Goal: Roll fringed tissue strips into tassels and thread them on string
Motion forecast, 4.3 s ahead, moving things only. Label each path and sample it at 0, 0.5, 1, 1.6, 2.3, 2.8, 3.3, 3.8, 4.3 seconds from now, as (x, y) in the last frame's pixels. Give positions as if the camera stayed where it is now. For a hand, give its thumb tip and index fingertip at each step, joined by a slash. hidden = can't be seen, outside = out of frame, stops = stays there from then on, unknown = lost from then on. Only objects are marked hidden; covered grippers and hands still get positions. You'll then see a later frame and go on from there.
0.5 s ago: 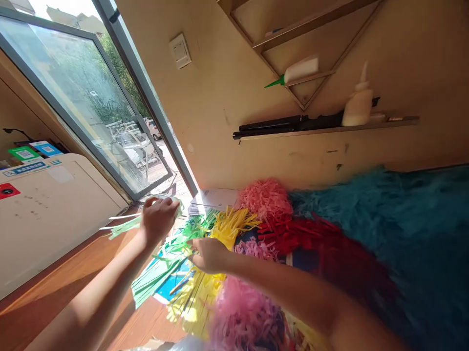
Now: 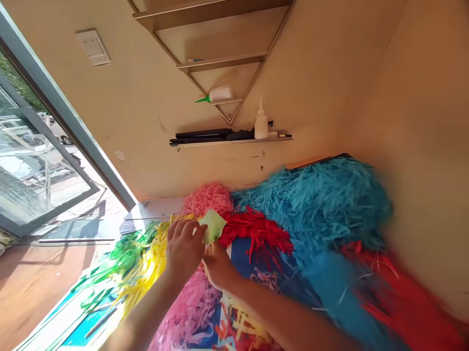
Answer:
light green fringed tissue strip: (212, 226) (256, 248) (259, 266) (261, 271) (262, 270) (259, 264) (257, 261) (260, 266) (259, 269)
left hand: (201, 233)/(208, 229) (244, 262)/(254, 254) (254, 282)/(261, 281) (248, 265)/(245, 272) (253, 278)/(257, 278) (247, 271)/(252, 265) (249, 265)/(250, 269) (250, 275)/(252, 265) (251, 273)/(253, 276)

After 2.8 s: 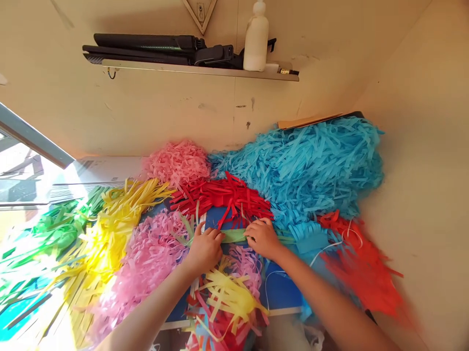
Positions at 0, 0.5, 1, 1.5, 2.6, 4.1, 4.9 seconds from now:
left hand: (220, 243)/(225, 237) (222, 238)/(223, 241) (223, 248)/(226, 239) (224, 246)/(227, 248) (218, 237)/(214, 245) (217, 233)/(216, 237) (224, 235)/(223, 236)
right hand: (248, 235)/(244, 238) (239, 237)/(238, 238) (244, 239)/(245, 242) (243, 242)/(243, 245) (244, 234)/(247, 237) (242, 231)/(245, 233) (237, 231)/(239, 234)

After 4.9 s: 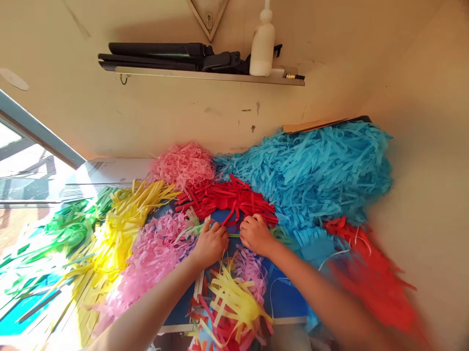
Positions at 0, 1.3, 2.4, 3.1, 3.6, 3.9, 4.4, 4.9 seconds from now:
light green fringed tissue strip: (234, 235) (235, 235) (236, 228) (271, 334) (239, 311) (231, 311) (257, 301) (254, 310)
left hand: (229, 239)/(228, 239) (223, 231)/(220, 235) (233, 232)/(232, 236) (258, 303)/(266, 302) (233, 282)/(232, 284) (226, 269)/(224, 275) (263, 273)/(263, 281) (267, 289)/(272, 292)
right hand: (242, 235)/(243, 238) (247, 232)/(250, 235) (241, 231)/(242, 234) (276, 310)/(270, 299) (257, 240)/(253, 242) (262, 221)/(258, 222) (272, 274)/(267, 271) (278, 287)/(275, 288)

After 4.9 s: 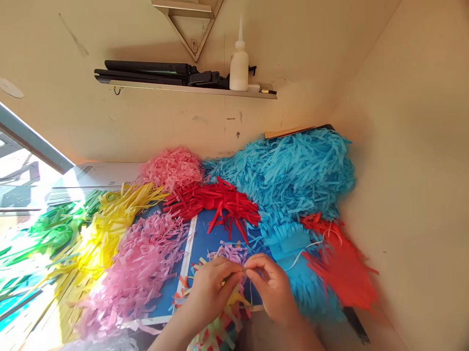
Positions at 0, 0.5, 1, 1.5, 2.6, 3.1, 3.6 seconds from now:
light green fringed tissue strip: (229, 291) hidden hidden hidden (244, 301) (245, 281) (244, 282)
left hand: (241, 272)/(246, 275) (238, 274)/(242, 276) (239, 274)/(243, 279) (247, 280)/(249, 278) (252, 273)/(257, 273) (251, 273)/(253, 275) (250, 262)/(244, 272)
right hand: (250, 270)/(248, 271) (246, 271)/(245, 269) (249, 274)/(245, 272) (249, 276)/(248, 283) (262, 273)/(256, 271) (268, 267)/(263, 261) (340, 219)/(335, 220)

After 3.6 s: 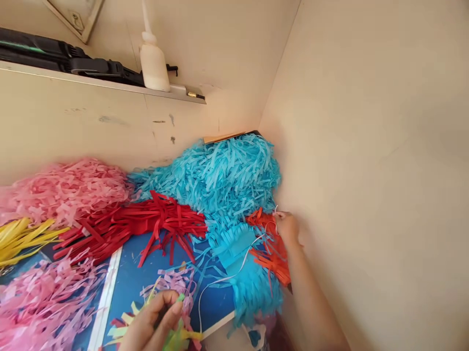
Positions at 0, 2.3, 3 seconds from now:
light green fringed tissue strip: (177, 324) outside (209, 323)
multicolored tissue tassel garland: (154, 327) hidden outside
white string: (248, 253) outside outside
left hand: (183, 295)/(180, 309) outside outside
right hand: (274, 213)/(271, 214) outside (263, 311)/(257, 303)

